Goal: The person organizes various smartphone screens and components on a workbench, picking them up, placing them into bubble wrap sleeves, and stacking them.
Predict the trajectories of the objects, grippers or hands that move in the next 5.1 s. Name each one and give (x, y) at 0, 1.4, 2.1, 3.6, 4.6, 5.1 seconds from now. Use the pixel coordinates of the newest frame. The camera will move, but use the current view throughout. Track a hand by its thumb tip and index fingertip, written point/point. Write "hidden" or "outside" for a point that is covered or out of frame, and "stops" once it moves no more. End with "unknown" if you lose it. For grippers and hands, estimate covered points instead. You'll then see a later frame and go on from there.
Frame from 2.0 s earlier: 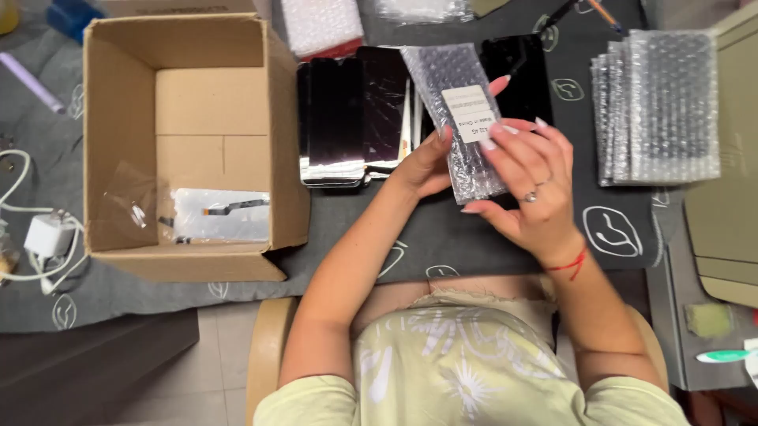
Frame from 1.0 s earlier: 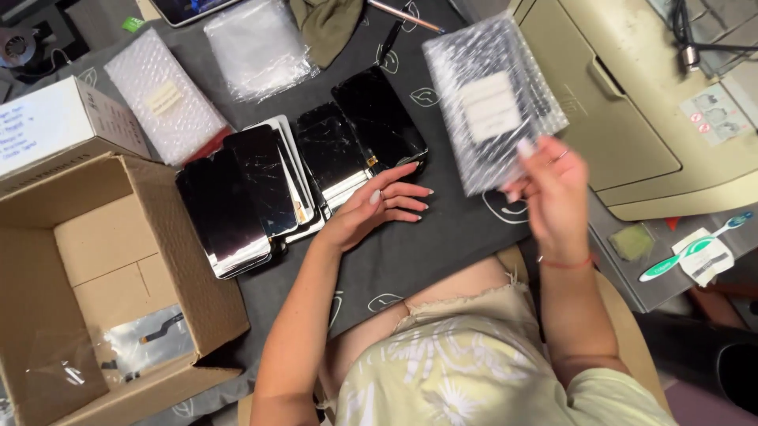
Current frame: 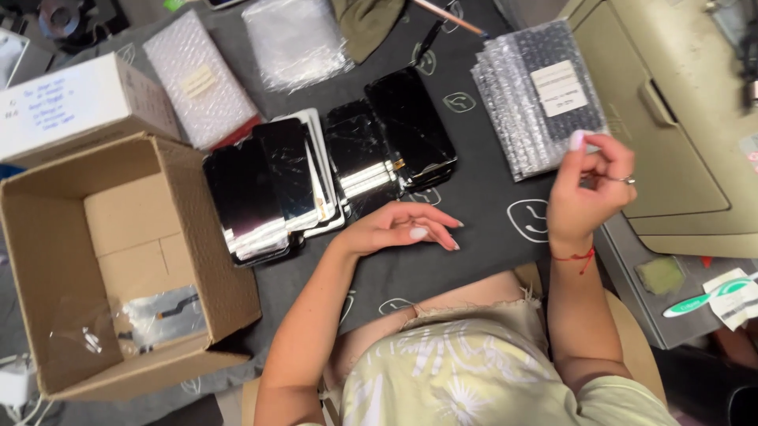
bubble wrap sleeve with narrow label: (199, 80) (201, 105) hidden (284, 178) (244, 166) (248, 165)
left hand: (425, 235)/(456, 224) (424, 317)/(448, 304) (418, 256)/(452, 241) (277, 170)/(288, 120) (201, 167)/(240, 118) (201, 161)/(242, 120)
right hand: (582, 137)/(587, 140) (239, 125)/(225, 108) unknown

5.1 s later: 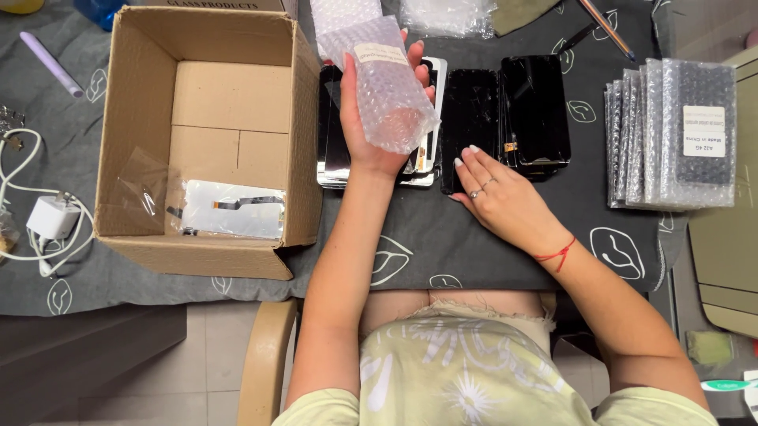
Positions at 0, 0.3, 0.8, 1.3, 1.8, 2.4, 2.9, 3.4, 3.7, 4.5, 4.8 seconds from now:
bubble wrap sleeve with narrow label: (381, 83) (395, 80) (404, 86) (404, 89) (399, 86) (413, 93) (413, 87) (424, 90) (426, 83) (448, 94) (454, 99)
black phone screen with orange ribbon cable: (470, 130) (468, 161) (477, 177) (480, 152) (546, 140) (488, 212) (490, 194) (459, 155) (455, 143) (455, 111) (458, 106)
left hand: (348, 58)/(402, 34) (361, 60)/(409, 33) (369, 60)/(417, 41) (374, 61)/(424, 49) (369, 60)/(416, 45) (371, 62)/(427, 48) (374, 58)/(436, 54) (398, 68)/(457, 69) (404, 74)/(452, 66) (447, 109)/(484, 87) (459, 114)/(490, 92)
right hand: (452, 196)/(458, 162) (448, 217)/(458, 201) (473, 224)/(483, 210) (493, 176)/(476, 170) (608, 162)/(597, 165) (550, 239)/(555, 231) (538, 214)/(534, 221) (497, 188)/(491, 190) (501, 181)/(487, 181) (497, 161)/(481, 152) (488, 153)/(486, 152)

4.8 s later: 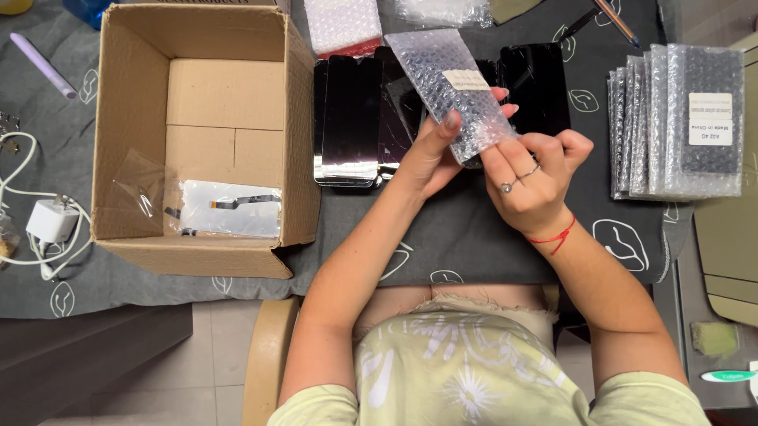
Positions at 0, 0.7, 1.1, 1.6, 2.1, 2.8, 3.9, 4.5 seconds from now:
bubble wrap sleeve with narrow label: (450, 95) (457, 95) (468, 105) (476, 110) (473, 105) (489, 105) (499, 120) (510, 143)
black phone screen with orange ribbon cable: (455, 102) (459, 100) (468, 105) (476, 108) (473, 104) (489, 103) (499, 120) (510, 143)
left hand: (456, 110)/(488, 86) (470, 122)/(492, 93) (486, 146)/(510, 115) (487, 162)/(512, 114) (497, 156)/(503, 107) (498, 148)/(508, 106) (516, 143)/(520, 112) (523, 198)/(530, 145)
right hand: (486, 151)/(484, 150) (497, 157)/(501, 146) (502, 170)/(497, 157) (512, 173)/(511, 166) (500, 160)/(507, 156) (515, 168)/(510, 162) (518, 185)/(535, 186) (546, 183)/(549, 175)

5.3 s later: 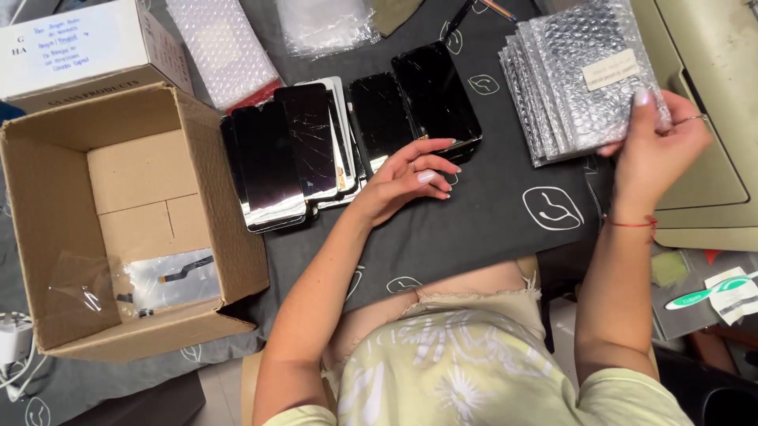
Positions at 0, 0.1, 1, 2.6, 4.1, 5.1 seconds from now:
pinkish bubble wrap sleeve: (221, 45) (221, 45) (221, 45) hidden (263, 137) (260, 136)
left hand: (428, 178)/(450, 144) (429, 178)/(451, 144) (436, 190)/(415, 196) (429, 194)/(418, 205) (222, 121)/(272, 73) (224, 118)/(267, 73)
right hand: (640, 92)/(640, 97) (635, 92)/(646, 93) (278, 65)/(278, 41) unknown

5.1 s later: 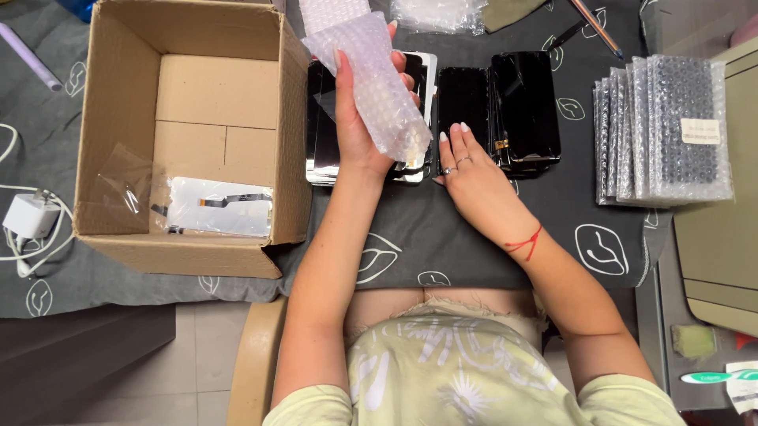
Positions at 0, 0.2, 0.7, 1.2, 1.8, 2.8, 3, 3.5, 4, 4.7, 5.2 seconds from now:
pinkish bubble wrap sleeve: (371, 85) (371, 84) (368, 84) (371, 82) (380, 84) (384, 87) (384, 88) (385, 88) (395, 88) (408, 93) (445, 123)
cracked black phone screen: (463, 121) (463, 124) (461, 139) (460, 173) (479, 177) (467, 163) (465, 165) (466, 169) (513, 211) (475, 219) (463, 182)
left hand: (339, 57)/(388, 28) (338, 57)/(389, 27) (334, 58)/(384, 28) (336, 58)/(387, 29) (322, 64)/(396, 38) (329, 61)/(403, 41) (330, 62)/(405, 43) (329, 63)/(401, 40) (335, 61)/(389, 38) (365, 65)/(433, 54) (417, 109)/(469, 72)
right hand: (437, 177)/(443, 138) (435, 177)/(440, 147) (434, 191)/(442, 166) (435, 233)/(439, 201) (480, 223)/(478, 210) (472, 192)/(477, 169) (457, 199)/(462, 169) (469, 187)/(450, 176) (543, 268)/(546, 246) (500, 235)/(494, 245) (480, 206)/(470, 205)

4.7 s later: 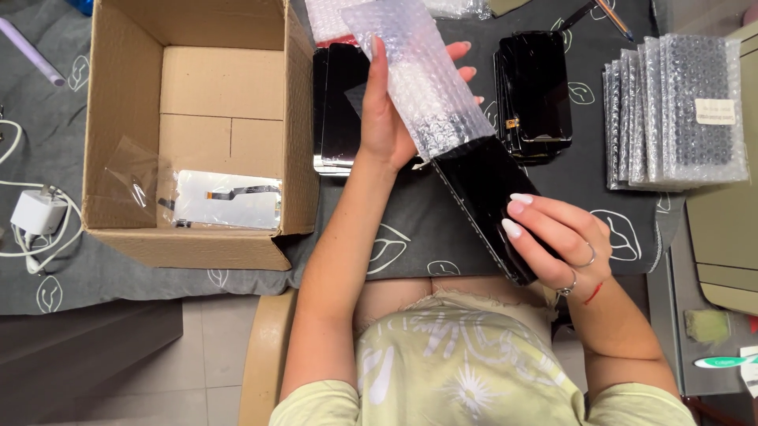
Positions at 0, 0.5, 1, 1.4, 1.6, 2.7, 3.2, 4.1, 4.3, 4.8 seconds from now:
pinkish bubble wrap sleeve: (419, 75) (458, 105) (467, 106) (483, 118) (479, 117) (489, 118) (502, 108) (574, 146) (697, 117) (728, 104)
cracked black phone screen: (491, 201) (478, 165) (477, 136) (485, 124) (481, 122) (489, 118) (502, 108) (574, 146) (697, 117) (728, 104)
left hand: (376, 46)/(444, 34) (429, 90)/(481, 52) (435, 95)/(502, 87) (457, 109)/(524, 114) (455, 111)/(518, 111) (468, 132)/(523, 116) (511, 113)/(529, 114) (521, 207)/(544, 179) (523, 198)/(544, 177) (529, 184)/(548, 173)
right hand: (518, 216)/(512, 227) (496, 189)/(486, 187) (502, 213)/(496, 169) (492, 179)/(508, 171) (490, 176)/(506, 165) (502, 182)/(508, 179) (534, 193)/(540, 172) (612, 196)/(602, 206) (719, 184)/(701, 192) outside/(738, 182)

